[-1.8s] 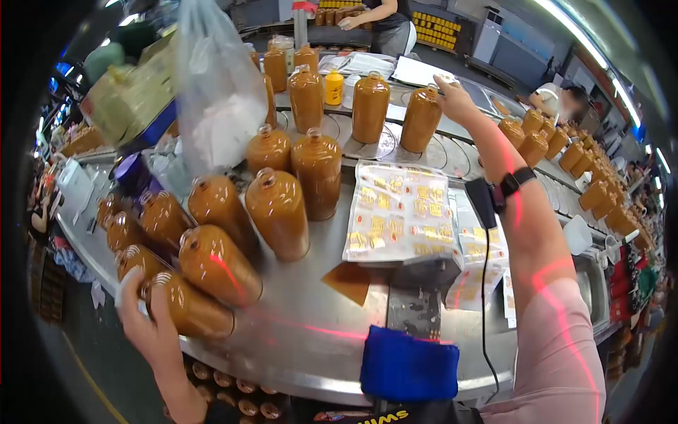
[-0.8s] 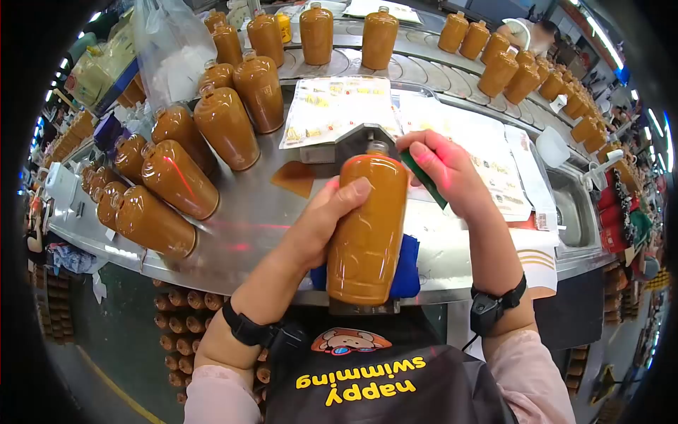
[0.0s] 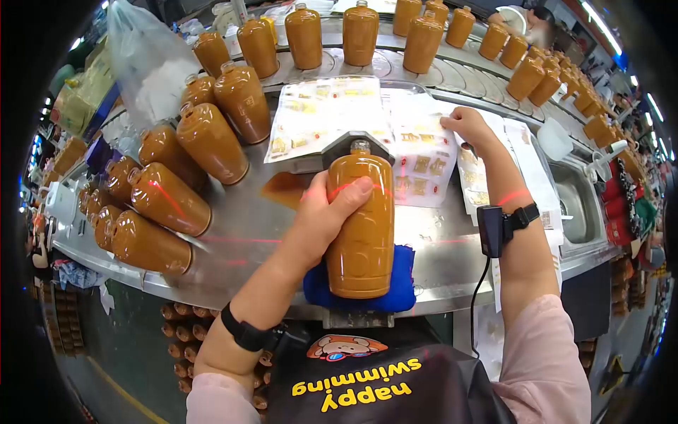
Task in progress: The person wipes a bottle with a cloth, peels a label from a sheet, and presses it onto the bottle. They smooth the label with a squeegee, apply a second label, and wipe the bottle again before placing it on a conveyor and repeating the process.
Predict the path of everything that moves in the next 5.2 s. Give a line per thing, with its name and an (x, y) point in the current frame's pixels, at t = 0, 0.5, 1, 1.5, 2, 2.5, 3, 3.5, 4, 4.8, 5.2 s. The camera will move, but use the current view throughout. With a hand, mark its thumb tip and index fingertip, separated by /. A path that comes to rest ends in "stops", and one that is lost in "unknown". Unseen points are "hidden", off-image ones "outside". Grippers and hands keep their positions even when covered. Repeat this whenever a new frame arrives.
brown ceramic bottle: (360, 223) (365, 233) (361, 241) (358, 220) stops
green squeegee: hidden hidden hidden hidden hidden (403, 192) (399, 190) (399, 188) (408, 204) (404, 215) (402, 216)
small white cloth: hidden (326, 149) (336, 95) (281, 173) hidden hidden hidden hidden hidden hidden hidden
label with gold characters and red logo: (445, 127) (421, 98) (402, 146) (404, 113) (410, 125) (367, 204) stops
left hand: (365, 182)/(355, 174) (390, 175)/(375, 163) (379, 148)/(375, 136) (343, 200)/(314, 159) (343, 200)/(337, 172) (363, 230)/(322, 176) (359, 232)/(324, 178) unknown
right hand: (439, 122)/(446, 127) (430, 88)/(430, 86) (426, 139)/(417, 103) (399, 94)/(399, 91) (423, 116)/(431, 117) (372, 193)/(380, 184) (370, 191)/(376, 182) (369, 191)/(377, 181) (385, 216)/(392, 189) (375, 232)/(390, 197) (373, 232)/(389, 197)

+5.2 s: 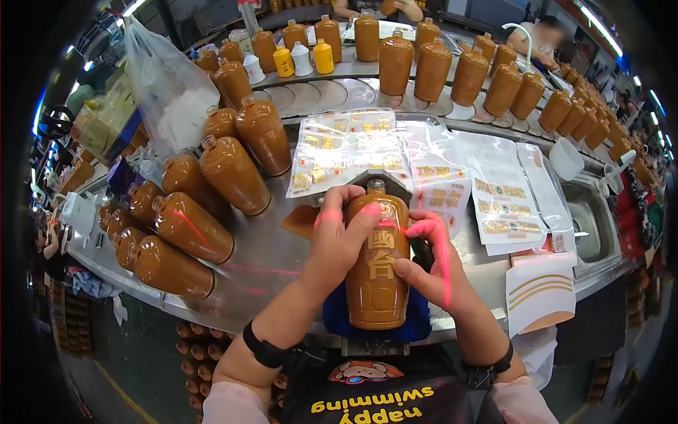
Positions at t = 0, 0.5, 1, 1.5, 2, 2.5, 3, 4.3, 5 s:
green squeegee: (421, 252) (421, 252) (420, 252) (421, 251) (421, 249) (419, 252) (420, 251) (429, 240) (404, 209)
small white cloth: hidden hidden (338, 205) hidden hidden hidden hidden (357, 193) (339, 217)
left hand: (372, 209)/(364, 193) (378, 197)/(368, 191) (381, 261)/(349, 206) (377, 214)/(366, 193) (368, 211)/(361, 188) (373, 262)/(345, 209) (376, 224)/(358, 193) (360, 216)/(358, 190) (360, 253)/(355, 223)

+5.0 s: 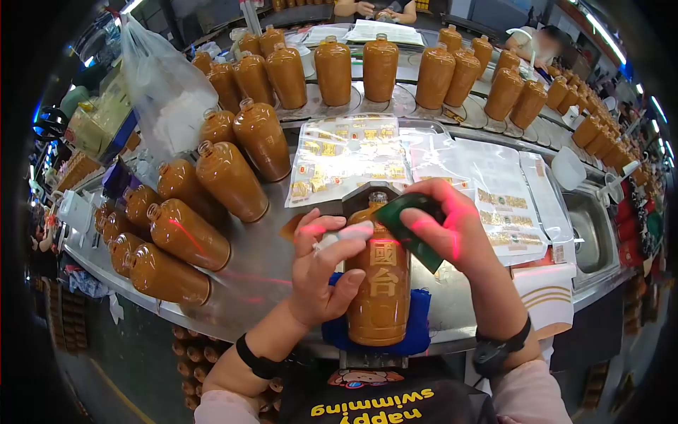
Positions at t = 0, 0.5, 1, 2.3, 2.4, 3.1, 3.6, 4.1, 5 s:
brown ceramic bottle: (378, 276) (378, 271) (366, 273) (375, 274) (374, 275) (366, 274) (379, 280) (394, 271) (377, 258)
green squeegee: (411, 228) (411, 240) (393, 187) (411, 262) (411, 262) (364, 365) (420, 282) hidden hidden
small white cloth: (343, 236) (363, 237) (324, 250) (374, 259) (375, 269) (318, 292) (338, 285) (363, 251) (382, 271)
gold strip label with green emblem: hidden hidden hidden hidden hidden hidden (503, 212) (494, 187) (496, 152)
left hand: (365, 273)/(360, 243) (371, 276)/(380, 236) (341, 274)/(336, 233) (377, 311)/(397, 267) (379, 325)/(397, 278) (370, 331)/(329, 268) (378, 350)/(357, 278) (374, 308)/(375, 250) (387, 317)/(398, 282)
right hand: (408, 215)/(408, 199) (410, 220)/(409, 212) (382, 212)/(380, 195) (413, 245)/(409, 242) (414, 245)/(409, 243) (369, 355)/(371, 343) (422, 273)/(421, 266) (519, 199)/(508, 190) (507, 136)/(510, 134)

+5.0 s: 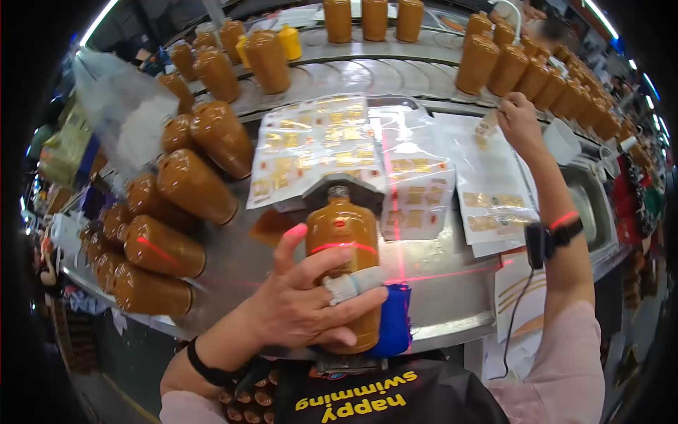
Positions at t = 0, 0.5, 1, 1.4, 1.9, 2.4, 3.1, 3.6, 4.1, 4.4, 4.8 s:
brown ceramic bottle: (344, 273) (338, 283) (341, 286) (346, 286) (343, 288) (341, 288) (340, 287) (339, 293) stops
green squeegee: hidden hidden hidden hidden hidden hidden (526, 233) (491, 391) (440, 324) (442, 320) (439, 315)
small white cloth: (354, 284) (325, 241) (341, 210) (357, 289) (308, 309) (300, 293) (331, 297) (309, 269) hidden hidden hidden
gold strip label with green emblem: (486, 128) (469, 229) (476, 238) (477, 263) (472, 274) (464, 269) (462, 274) (380, 347) (344, 325) (353, 316) (354, 311)
left hand: (360, 336)/(373, 294) (334, 295)/(355, 240) (335, 248)/(358, 210) (366, 340)/(381, 298) (325, 349)/(333, 299) (326, 342)/(329, 290) (344, 341)/(357, 300) (341, 363)/(360, 290) (316, 327)/(315, 325) (321, 322)/(314, 320) (324, 319)/(314, 319)
right hand: (499, 111)/(502, 109) (512, 209)/(522, 217) (509, 225)/(516, 233) (515, 250)/(523, 257) (512, 259)/(519, 264) (503, 254)/(513, 259) (496, 260)/(507, 263) (396, 415)/(445, 394) (410, 326)/(419, 324) (415, 319)/(421, 319) (414, 312)/(418, 313)

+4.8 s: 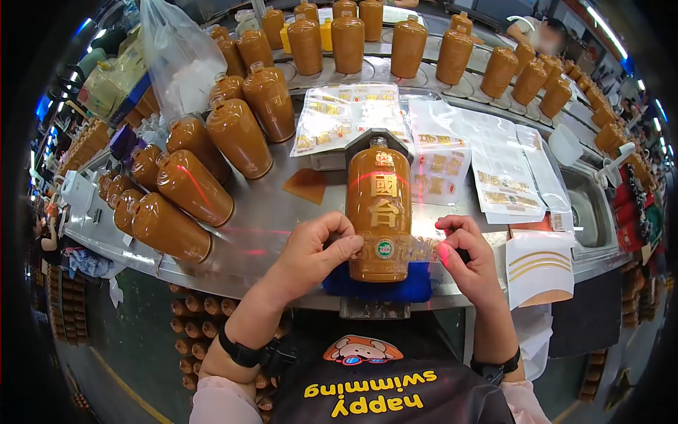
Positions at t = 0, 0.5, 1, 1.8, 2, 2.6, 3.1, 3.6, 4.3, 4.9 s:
brown ceramic bottle: (379, 213) (379, 213) (378, 213) (378, 213) (377, 212) (375, 214) (370, 216) (363, 215) (371, 216) (377, 214)
green squeegee: (462, 254) (457, 252) (425, 235) (448, 223) (386, 283) (413, 266) (420, 264) (420, 263) (421, 264) hidden
small white cloth: hidden hidden hidden (330, 210) (330, 210) (329, 216) (328, 221) (314, 215) (347, 224) (332, 229)
left hand: (361, 242)/(349, 246) (360, 241)/(349, 244) (357, 240)/(346, 235) (370, 257)/(343, 220) (365, 256)/(341, 216) (366, 259)/(341, 212) (379, 285)/(346, 211) (363, 251)/(345, 207) (390, 280)/(361, 212) (383, 283)/(345, 214)
right hand: (440, 250)/(442, 255) (433, 247)/(438, 250) (405, 247)/(413, 200) (430, 236)/(434, 204) (399, 287)/(391, 274) (412, 249)/(414, 242) (421, 246)/(421, 238) (419, 244)/(418, 239) (420, 243)/(419, 237) (418, 252)/(395, 230)

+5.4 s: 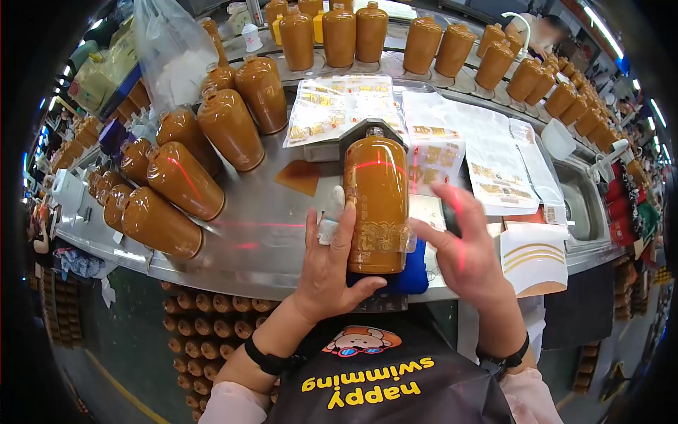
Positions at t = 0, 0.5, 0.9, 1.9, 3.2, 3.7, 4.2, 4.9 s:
green squeegee: hidden (433, 227) (422, 244) (409, 274) (402, 252) (427, 202) (399, 246) (390, 254)
small white cloth: (331, 219) (339, 217) (338, 216) (344, 216) (333, 211) (354, 244) (333, 215) (319, 220)
left hand: (385, 281)/(349, 205) (388, 281)/(359, 208) (388, 276)/(354, 204) (373, 271)/(342, 215) (378, 274)/(339, 207) (375, 278)/(368, 232) (371, 269)/(333, 212) (376, 270)/(332, 198)
right hand: (433, 243)/(419, 227) (430, 241)/(405, 221) (420, 229)/(422, 218) (416, 286)/(407, 267) (408, 256)/(408, 235) (425, 194)/(427, 187) (413, 257)/(405, 239) (403, 270)/(389, 249)

